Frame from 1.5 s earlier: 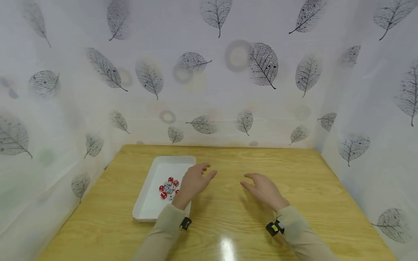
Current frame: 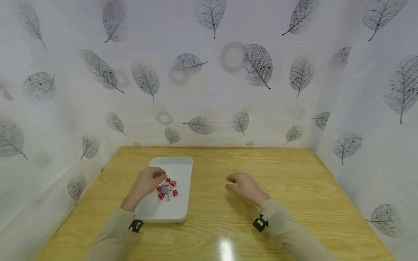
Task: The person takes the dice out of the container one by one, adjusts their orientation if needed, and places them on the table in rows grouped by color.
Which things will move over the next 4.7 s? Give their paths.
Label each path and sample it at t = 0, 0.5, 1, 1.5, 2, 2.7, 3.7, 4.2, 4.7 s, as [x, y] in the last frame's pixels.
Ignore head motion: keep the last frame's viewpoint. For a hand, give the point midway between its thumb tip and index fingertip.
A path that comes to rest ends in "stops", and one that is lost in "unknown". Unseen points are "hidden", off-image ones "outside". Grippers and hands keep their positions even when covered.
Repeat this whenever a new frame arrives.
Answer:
red die: [175, 193] [175, 193] [175, 193] [175, 193] [175, 193] [175, 193] [174, 188] [179, 177] [192, 167]
left hand: [165, 176] [148, 176] [144, 180] [143, 183] stops
right hand: [226, 183] [215, 186] [198, 188] [184, 187] [175, 189] [174, 196] [172, 191] [177, 181] [190, 171]

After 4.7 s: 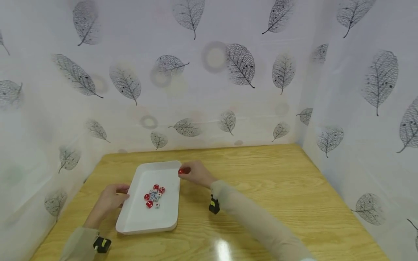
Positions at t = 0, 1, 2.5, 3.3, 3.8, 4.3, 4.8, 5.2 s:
red die: [180, 172] [194, 176] stops
right hand: [178, 175] [193, 179] [193, 181] [194, 179] [193, 176] [175, 175] [164, 181] [163, 185]

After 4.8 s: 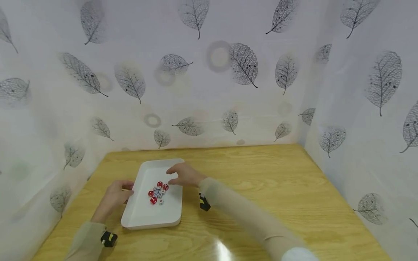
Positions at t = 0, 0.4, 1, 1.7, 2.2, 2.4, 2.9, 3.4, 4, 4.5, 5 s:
red die: [165, 187] [165, 187] [165, 185] [172, 176] [181, 173] [186, 172] [202, 170] [209, 171] [210, 174] stops
right hand: [167, 178] [166, 182] [164, 188] [170, 179] [180, 176] [186, 176] [202, 173] [209, 174] [210, 178] stops

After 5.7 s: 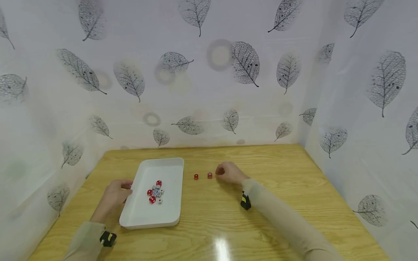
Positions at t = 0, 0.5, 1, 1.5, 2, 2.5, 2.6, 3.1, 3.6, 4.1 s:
right hand: [216, 177] [209, 184] [198, 185] [183, 184] [173, 178] [164, 178] [163, 179] [162, 181] [160, 184] [161, 186]

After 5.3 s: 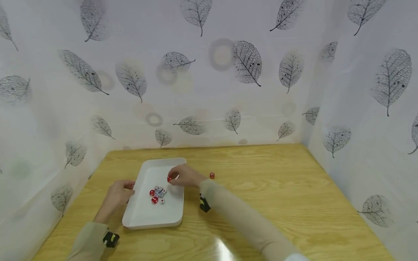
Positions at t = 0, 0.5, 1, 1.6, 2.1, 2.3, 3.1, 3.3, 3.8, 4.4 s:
red die: [170, 178] [177, 176] [192, 174] [206, 169] [218, 169] [222, 171] [226, 174] stops
right hand: [168, 182] [176, 178] [190, 177] [205, 172] [216, 172] [220, 174] [225, 177] [225, 177] [218, 168] [189, 172]

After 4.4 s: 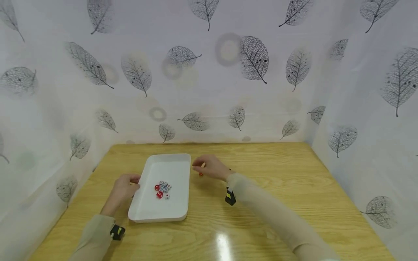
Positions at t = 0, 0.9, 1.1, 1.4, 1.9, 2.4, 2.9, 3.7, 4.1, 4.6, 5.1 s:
red die: [159, 195] [159, 195] [159, 195] [159, 194] [159, 194] [156, 191] [163, 184] [189, 176] [203, 173] [219, 169] [235, 164]
right hand: [192, 168] [162, 186] [159, 192] [156, 196] [158, 197] [155, 194] [163, 188] [189, 179] [203, 177] [219, 172] [234, 167]

